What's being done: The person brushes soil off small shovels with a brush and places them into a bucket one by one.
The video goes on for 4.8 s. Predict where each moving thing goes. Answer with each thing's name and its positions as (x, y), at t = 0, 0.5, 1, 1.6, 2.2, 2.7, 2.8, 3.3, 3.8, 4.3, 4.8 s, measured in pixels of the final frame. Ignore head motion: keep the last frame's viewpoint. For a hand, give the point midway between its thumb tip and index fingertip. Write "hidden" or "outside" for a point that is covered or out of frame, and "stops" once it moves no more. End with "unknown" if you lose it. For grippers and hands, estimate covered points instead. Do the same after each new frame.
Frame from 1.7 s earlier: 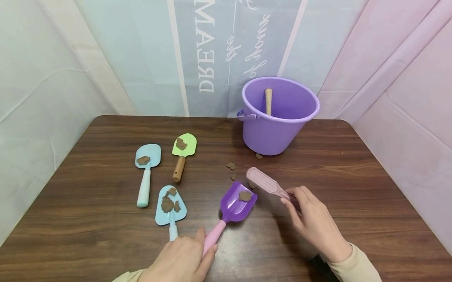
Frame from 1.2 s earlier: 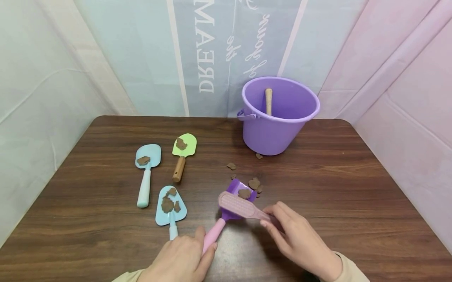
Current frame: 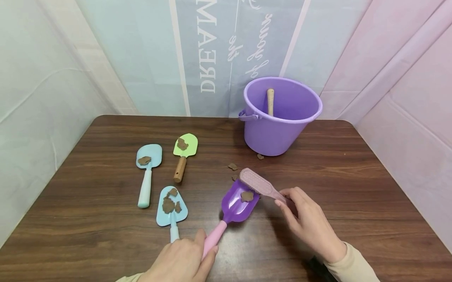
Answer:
purple shovel with pink handle: (231, 213) (227, 215) (231, 213) (228, 210) (234, 202) (237, 201) (237, 202) (236, 207) (237, 207) (238, 200) (239, 207)
pink scrub brush: (268, 190) (255, 213) (267, 202) (277, 187) (268, 202) (263, 206) (264, 204) (272, 189) (274, 188) (259, 210) (275, 190)
left hand: (213, 252) (212, 251) (213, 252) (210, 250) (214, 244) (217, 242) (217, 243) (217, 247) (217, 249) (220, 242) (218, 249)
right hand: (282, 203) (271, 223) (282, 213) (292, 199) (280, 212) (276, 219) (277, 218) (286, 203) (287, 204) (277, 224) (291, 207)

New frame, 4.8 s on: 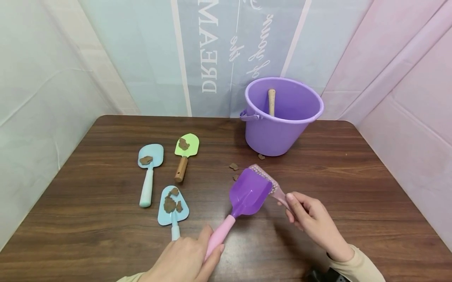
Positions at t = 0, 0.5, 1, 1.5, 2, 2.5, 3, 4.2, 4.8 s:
purple shovel with pink handle: (239, 207) (240, 207) (240, 181) (248, 151) (260, 120) (265, 101) (272, 94) (279, 102) (278, 104)
pink scrub brush: (276, 190) (279, 185) (281, 193) (276, 196) (276, 196) (275, 199) (276, 202) (278, 205) (278, 205)
left hand: (219, 248) (219, 248) (217, 222) (221, 187) (231, 153) (243, 126) (255, 111) (269, 105) (272, 102)
right hand: (292, 207) (295, 201) (297, 208) (295, 213) (296, 214) (293, 216) (293, 216) (297, 221) (296, 220)

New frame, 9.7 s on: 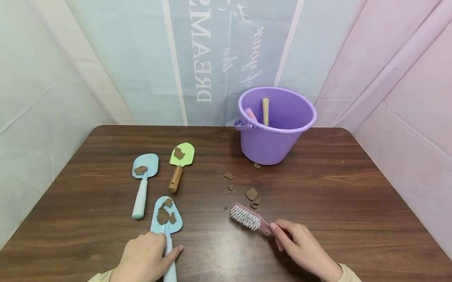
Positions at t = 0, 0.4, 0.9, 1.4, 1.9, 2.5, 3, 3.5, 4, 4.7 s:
pink scrub brush: (258, 222) (258, 223) (257, 223) (258, 222) (261, 216) (270, 204) (260, 215) (258, 219) (267, 205) (254, 222)
light blue triangular trowel: (167, 228) (167, 229) (177, 227) (195, 223) (209, 219) (222, 218) (226, 222) (227, 226) stops
left hand: (172, 256) (169, 255) (174, 250) (193, 247) (206, 240) (217, 239) (220, 242) (221, 246) stops
right hand: (277, 236) (277, 236) (277, 237) (277, 235) (278, 230) (289, 224) (277, 229) (274, 231) (282, 222) (272, 233)

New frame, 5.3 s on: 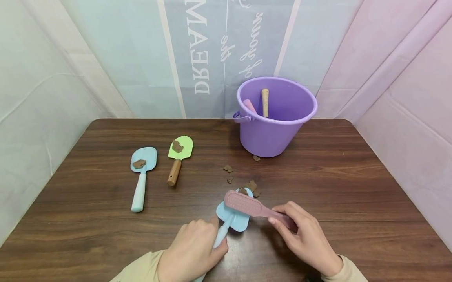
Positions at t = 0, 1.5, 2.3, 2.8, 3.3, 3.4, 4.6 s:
pink scrub brush: (258, 209) (259, 208) (260, 206) (255, 211) (273, 193) (273, 193) (269, 206)
left hand: (221, 243) (221, 246) (220, 242) (219, 245) (218, 243) (218, 242) (226, 231)
right hand: (275, 221) (277, 221) (277, 221) (272, 225) (289, 208) (289, 208) (284, 218)

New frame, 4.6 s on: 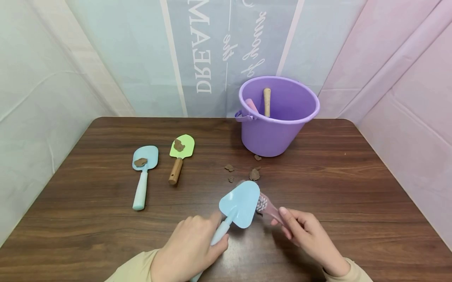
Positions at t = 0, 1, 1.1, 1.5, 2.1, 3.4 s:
pink scrub brush: (268, 208) (258, 222) (261, 221) (273, 198) (276, 196) (271, 202)
light blue triangular trowel: (231, 217) (232, 213) (232, 213) (231, 217) (230, 211) (244, 138)
left hand: (225, 234) (227, 232) (227, 232) (225, 234) (222, 231) (226, 151)
right hand: (283, 221) (277, 233) (277, 232) (288, 214) (290, 211) (288, 219)

